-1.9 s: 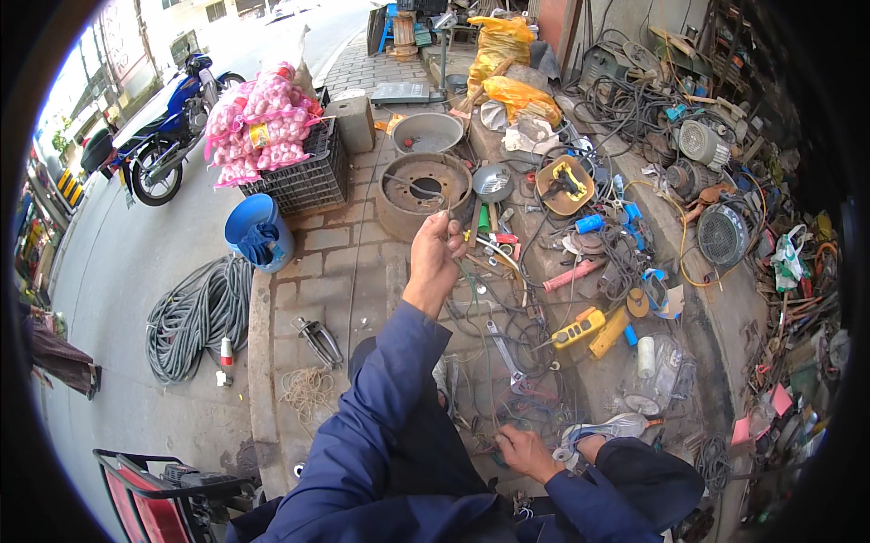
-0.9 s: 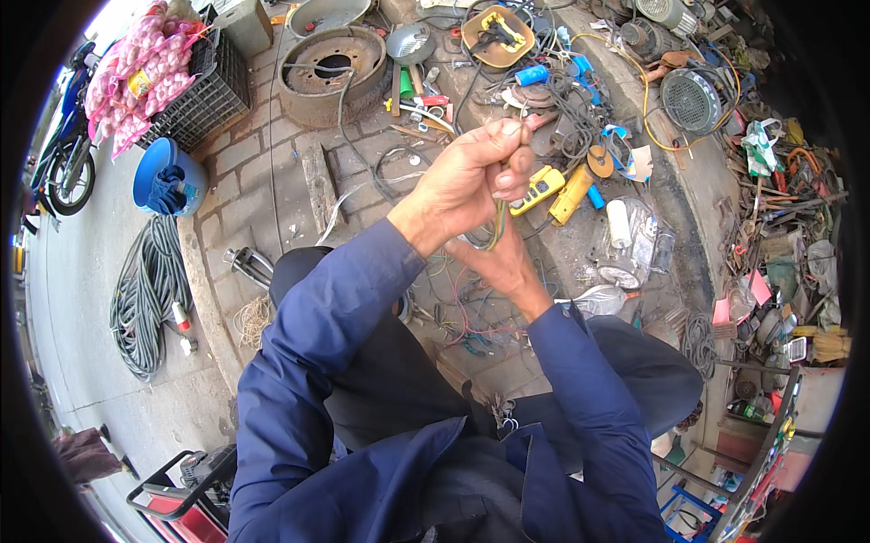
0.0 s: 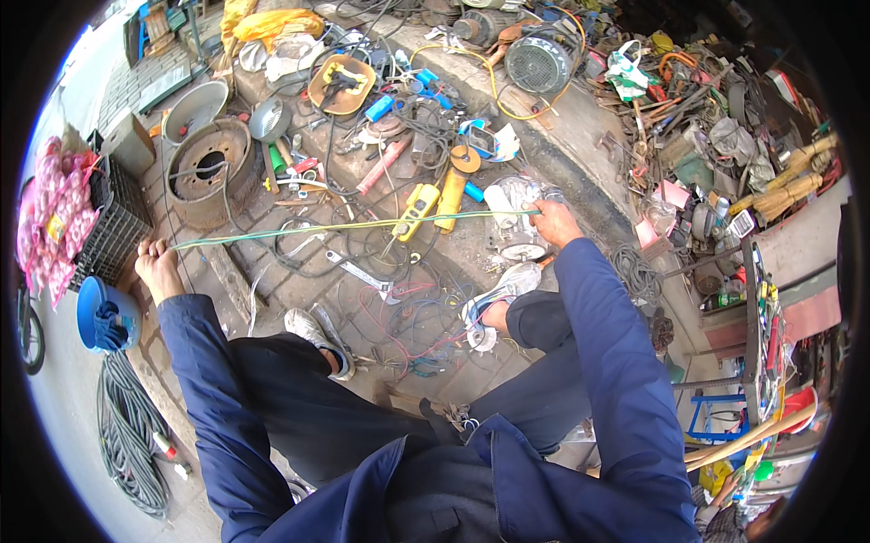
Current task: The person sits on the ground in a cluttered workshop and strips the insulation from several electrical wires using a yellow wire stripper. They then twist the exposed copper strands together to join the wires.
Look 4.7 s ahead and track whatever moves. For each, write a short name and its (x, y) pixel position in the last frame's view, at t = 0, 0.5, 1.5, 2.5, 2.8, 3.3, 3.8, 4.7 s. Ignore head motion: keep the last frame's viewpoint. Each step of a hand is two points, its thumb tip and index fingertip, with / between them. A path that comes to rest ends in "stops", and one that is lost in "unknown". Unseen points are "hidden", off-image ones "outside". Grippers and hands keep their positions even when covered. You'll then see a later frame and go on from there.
green-yellow electrical wire: (356, 225) (376, 269) (419, 284) (354, 212) (367, 208) (367, 203) (376, 192) (378, 194)
teal utility knife: hidden hidden (566, 286) (566, 286) (566, 286) (565, 305) (561, 274) (536, 159)
left hand: (151, 247)/(148, 255) (163, 274)/(167, 278) (416, 286)/(409, 302) (334, 215)/(344, 228) (344, 212)/(353, 226) (347, 206)/(357, 221) (359, 195)/(367, 214) (366, 204)/(373, 216)
right hand: (526, 207)/(533, 215) (522, 243)/(525, 242) (433, 299)/(441, 291) (464, 306)/(466, 303) (565, 243)/(569, 244) (557, 282)/(557, 284) (546, 250)/(548, 253) (533, 165)/(539, 160)

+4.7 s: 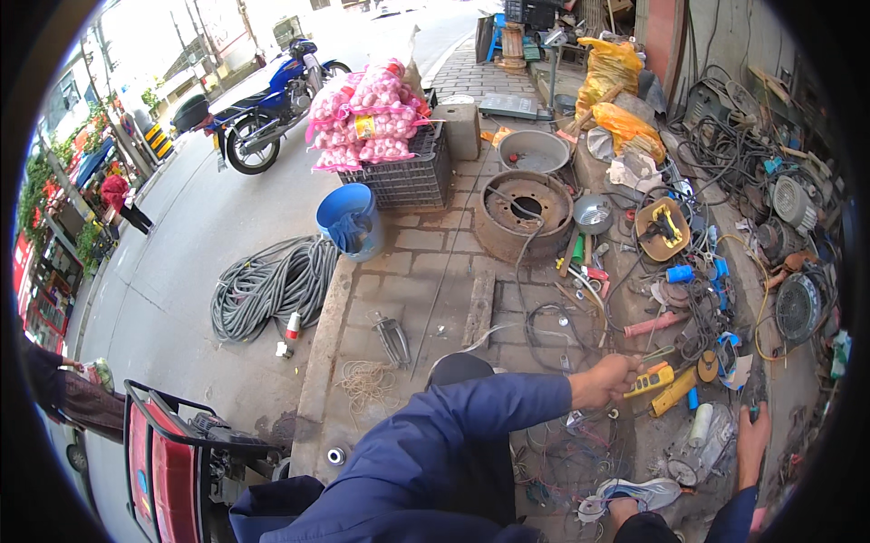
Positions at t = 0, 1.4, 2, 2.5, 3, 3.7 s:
green-yellow electrical wire: (652, 357) (655, 388) (652, 387) (656, 394) (671, 396) (638, 347)
teal utility knife: (753, 407) (679, 384) (676, 383) (676, 387) (694, 392) (722, 486)
left hand: (639, 357)/(638, 370) (637, 400)/(638, 413) (636, 399)/(637, 411) (639, 408)/(636, 420) (657, 399)/(655, 407) (627, 351)/(626, 365)
right hand: (747, 409)/(753, 407) (673, 396)/(690, 383) (673, 395)/(689, 383) (677, 398)/(688, 386) (689, 398)/(700, 392) (712, 486)/(713, 494)

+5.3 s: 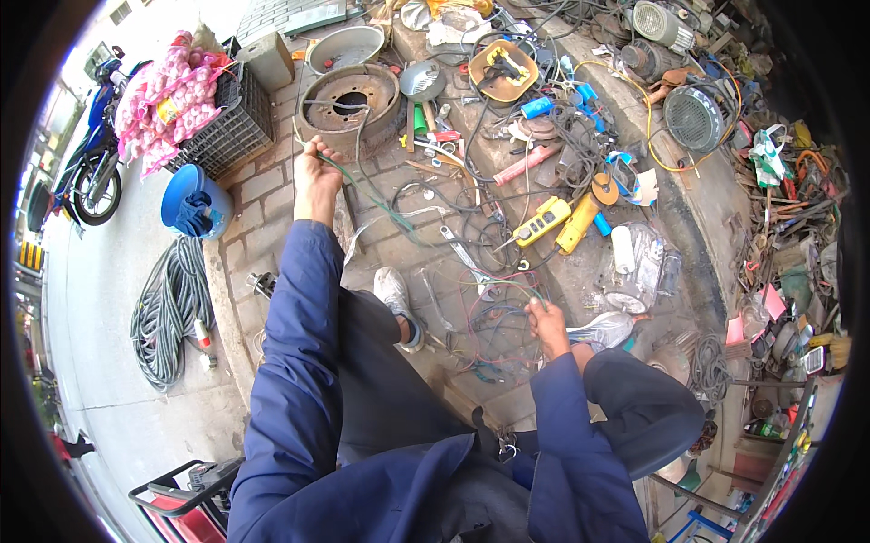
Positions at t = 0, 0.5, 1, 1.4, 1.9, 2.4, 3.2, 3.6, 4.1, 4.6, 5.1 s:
green-yellow electrical wire: (401, 221) (464, 269) (470, 293) (385, 198) (367, 117) (380, 133) (413, 156) (458, 178) (511, 200) (503, 241) (515, 230)
left hand: (313, 140)/(320, 137) (450, 229)/(453, 222) (479, 293)/(474, 287) (374, 139)/(382, 152) (365, 123)/(372, 125) (386, 138)/(389, 143) (414, 168)/(414, 172) (453, 185)/(456, 185) (492, 228)/(499, 218) (501, 214)/(497, 220) (500, 218)/(501, 224)
right hand: (530, 298)/(525, 309) (483, 309)/(489, 312) (476, 306)/(465, 292) (499, 305)/(502, 301) (468, 344)/(468, 337) (481, 365)/(483, 359) (434, 167)/(423, 176) (481, 193)/(472, 193) (522, 200)/(513, 212) (520, 250)/(524, 256) (531, 243)/(538, 251)

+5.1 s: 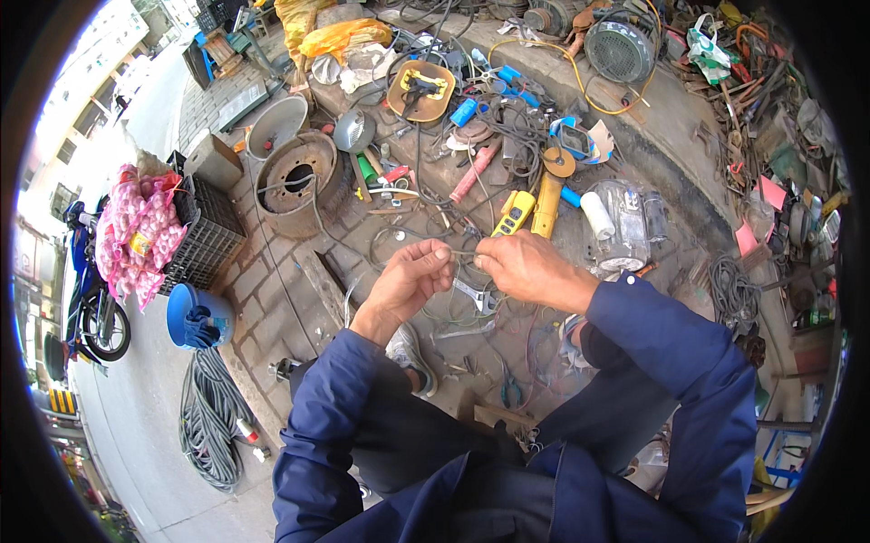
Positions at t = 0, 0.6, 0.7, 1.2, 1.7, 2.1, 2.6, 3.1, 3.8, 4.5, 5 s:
green-yellow electrical wire: (462, 254) (459, 250) (465, 259) (466, 261) (468, 265) (465, 267) (468, 265) (467, 267) (431, 277) (435, 277) (450, 276)
left hand: (442, 249)/(447, 254) (445, 250)/(452, 252) (454, 253)/(460, 254) (465, 261)/(469, 264) (464, 264)/(468, 268) (460, 260)/(466, 267) (464, 263)/(461, 268) (444, 277)/(440, 281) (417, 250)/(417, 261) (429, 265)/(429, 265) (444, 276)/(438, 276)
right hand: (482, 261)/(494, 264) (471, 249)/(474, 244) (471, 250)/(476, 246) (471, 257)/(484, 255) (472, 258)/(482, 255) (469, 261)/(475, 258) (469, 260)/(477, 263) (517, 206)/(528, 207) (434, 277)/(450, 258) (446, 271)/(446, 279) (453, 253)/(455, 264)

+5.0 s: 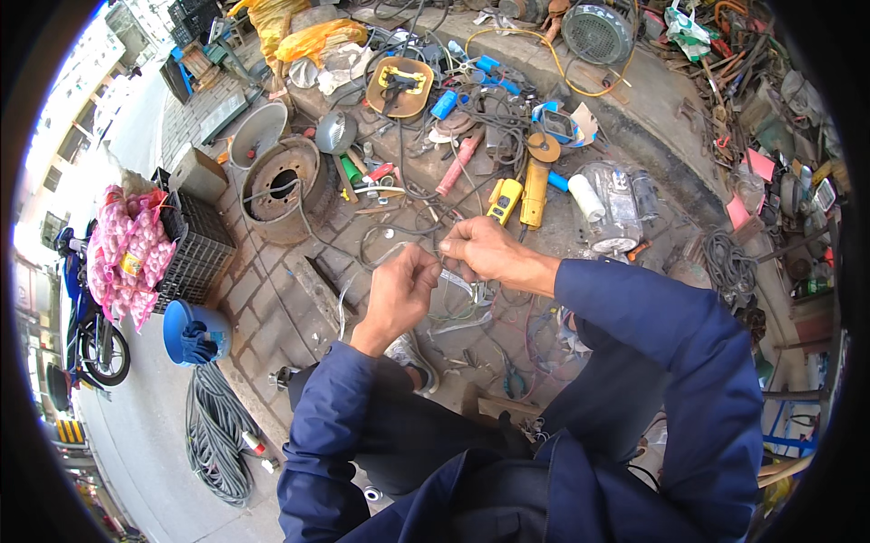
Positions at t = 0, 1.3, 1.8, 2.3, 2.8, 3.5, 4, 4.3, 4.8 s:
green-yellow electrical wire: (442, 269) (474, 257) (431, 272) (422, 269) (404, 227) (417, 238) (408, 241) (413, 254) (385, 262)
left hand: (435, 269)/(430, 270) (471, 302)/(468, 306) (401, 233)/(405, 241) (402, 240)/(403, 246) (384, 222)/(388, 231) (406, 231)/(415, 245) (399, 228)/(407, 244) (395, 230)/(397, 241) (345, 200)/(357, 210)
right hand: (443, 245)/(446, 256) (487, 187)/(492, 196) (464, 203)/(462, 219) (432, 241)/(450, 235) (420, 243)/(427, 237) (427, 261)/(432, 261) (419, 276)/(427, 268) (422, 304)/(435, 299) (457, 362)/(463, 354)

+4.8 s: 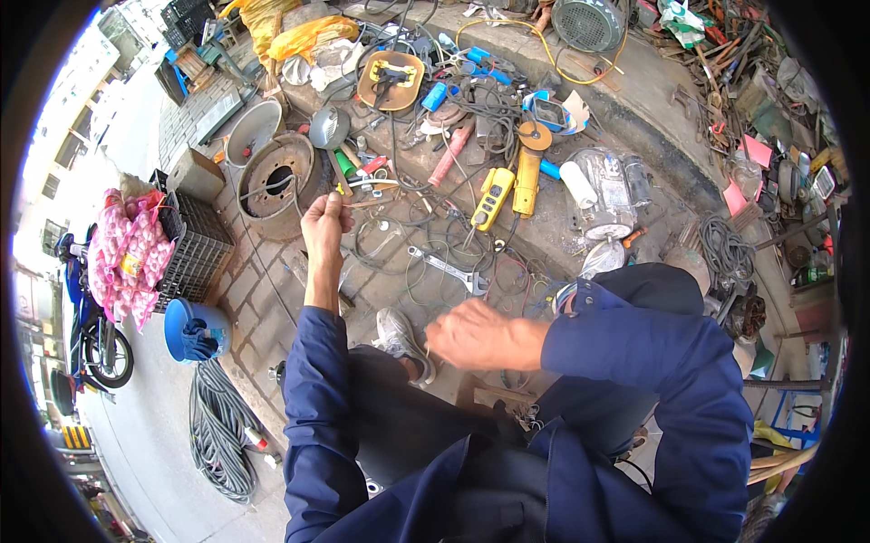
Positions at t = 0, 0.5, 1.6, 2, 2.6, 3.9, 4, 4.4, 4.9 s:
green-yellow electrical wire: (374, 251) (393, 226) (448, 291) (442, 306) (476, 331) (423, 371) (431, 362) (456, 364) (476, 334)
left hand: (335, 192)/(346, 202) (374, 193)/(387, 203) (446, 301)/(457, 304) (432, 332)/(445, 335) (496, 372)/(504, 386) (370, 345)/(396, 350) (377, 340)/(407, 336) (424, 340)/(446, 345) (452, 347)/(465, 370)
right hand: (446, 349)/(452, 341) (402, 257)/(420, 230) (457, 284)/(454, 295) (456, 295)/(451, 305) (509, 297)/(516, 295) (447, 394)/(440, 394) (451, 385)/(448, 383) (457, 379)/(452, 382) (483, 323)/(480, 327)

